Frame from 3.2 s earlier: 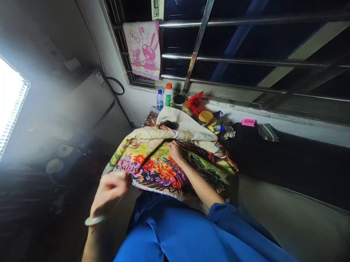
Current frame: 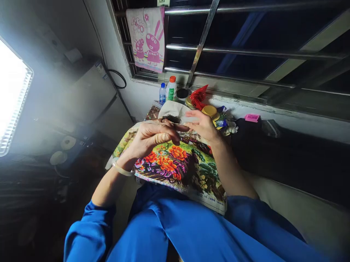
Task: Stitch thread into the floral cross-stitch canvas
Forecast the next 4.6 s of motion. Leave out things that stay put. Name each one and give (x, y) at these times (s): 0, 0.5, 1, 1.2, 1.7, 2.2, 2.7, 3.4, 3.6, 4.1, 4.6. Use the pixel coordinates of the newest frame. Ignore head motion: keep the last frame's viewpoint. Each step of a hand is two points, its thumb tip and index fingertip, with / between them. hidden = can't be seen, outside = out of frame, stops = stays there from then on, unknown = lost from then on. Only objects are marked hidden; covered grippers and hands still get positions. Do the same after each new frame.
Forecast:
dark embroidery thread strand: hidden (165, 127) (158, 143) (152, 150) (161, 146) (160, 145) (159, 150) (157, 150) (156, 158) (154, 159) (151, 157)
right hand: (185, 124)/(184, 120) (189, 67)/(183, 79) unknown

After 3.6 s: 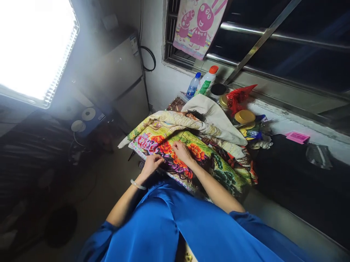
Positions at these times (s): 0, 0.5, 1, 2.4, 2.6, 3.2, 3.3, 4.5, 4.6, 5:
dark embroidery thread strand: (171, 150) (171, 150) (168, 147) (165, 144) (162, 146) (164, 145) (164, 144) (157, 147) (159, 147) (161, 145)
left hand: (163, 160)/(163, 164) (164, 153)/(162, 156) (162, 153)/(160, 159) (153, 148)/(154, 157) (152, 148)/(154, 152) (158, 151)/(159, 154) (157, 151)/(158, 155) (153, 148)/(153, 150) (157, 152)/(156, 155) (150, 147)/(152, 153)
right hand: (174, 145)/(173, 149) (169, 145)/(173, 150) (171, 137)/(175, 142) (169, 138)/(174, 143) (165, 142)/(170, 147) (168, 139)/(172, 144) (168, 139)/(172, 143) (160, 141)/(163, 147) (161, 139)/(165, 145) (165, 139)/(169, 144)

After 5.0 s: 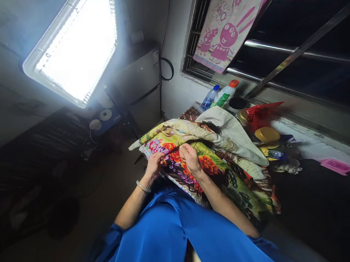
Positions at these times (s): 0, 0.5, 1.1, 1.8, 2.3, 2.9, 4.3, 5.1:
dark embroidery thread strand: (173, 151) (172, 152) (183, 151) (174, 156) (174, 157) (173, 157) (174, 158) (176, 160)
left hand: (162, 152)/(163, 157) (161, 151)/(161, 151) (171, 151)/(171, 155) (173, 155)/(172, 159) (173, 156)/(173, 160) (173, 157)/(172, 160) (175, 158)/(172, 162) (176, 162)/(173, 165)
right hand: (179, 146)/(182, 151) (178, 148)/(182, 154) (186, 146)/(189, 153) (174, 155)/(174, 158) (173, 156)/(171, 160) (173, 157)/(171, 159) (173, 156)/(171, 162) (177, 161)/(177, 165)

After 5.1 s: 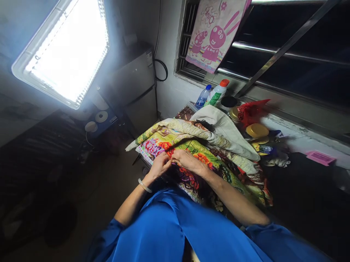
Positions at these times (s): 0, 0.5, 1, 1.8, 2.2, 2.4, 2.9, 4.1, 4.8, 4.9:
dark embroidery thread strand: (172, 159) (169, 156) (170, 154) (185, 146) (195, 138) (198, 138) (199, 139) (176, 153) (174, 162) (174, 163)
left hand: (171, 160)/(169, 164) (166, 153)/(166, 159) (158, 149)/(158, 154) (170, 155)/(165, 161) (160, 151)/(160, 155) (157, 151)/(158, 154) (149, 148)/(150, 151) (166, 150)/(169, 152) (177, 161)/(173, 169) (175, 163)/(169, 170)
right hand: (172, 159)/(173, 163) (174, 159)/(174, 163) (176, 155)/(176, 159) (212, 124)/(208, 128) (256, 116)/(252, 118) (266, 115)/(261, 115) (277, 113)/(273, 125) (176, 152)/(176, 153) (173, 164)/(173, 167) (174, 164)/(179, 169)

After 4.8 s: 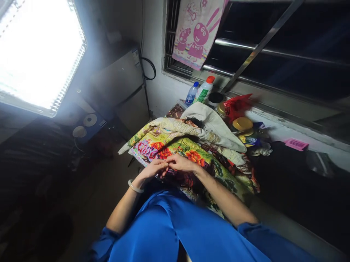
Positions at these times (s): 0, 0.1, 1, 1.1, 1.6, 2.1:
dark embroidery thread strand: (167, 163) (167, 164) (179, 151) (181, 148) (191, 149) (196, 148)
left hand: (169, 163)/(167, 170) (168, 164)/(163, 172) (169, 165)/(168, 153) (177, 170)/(179, 157) (156, 155)/(154, 146) (155, 154)/(154, 157)
right hand: (166, 165)/(167, 168) (168, 165)/(172, 169) (187, 162)/(181, 154) (185, 164)/(179, 156) (241, 150)/(241, 152) (245, 142)/(250, 150)

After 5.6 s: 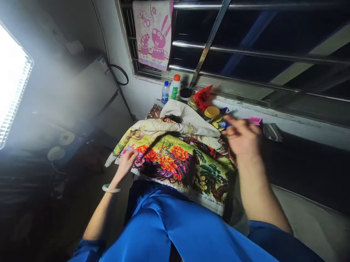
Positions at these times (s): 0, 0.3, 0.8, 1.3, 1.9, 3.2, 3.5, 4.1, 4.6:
dark embroidery thread strand: (178, 142) (175, 142) (170, 145) (167, 148) (155, 166) (158, 169) stops
right hand: (230, 125)/(233, 127) (182, 149)/(185, 150) (225, 136)/(222, 137) (175, 154)/(173, 156) (166, 159)/(165, 161) (159, 169)/(159, 172) (159, 168)/(160, 172) (157, 168)/(162, 172) (157, 166)/(162, 173)

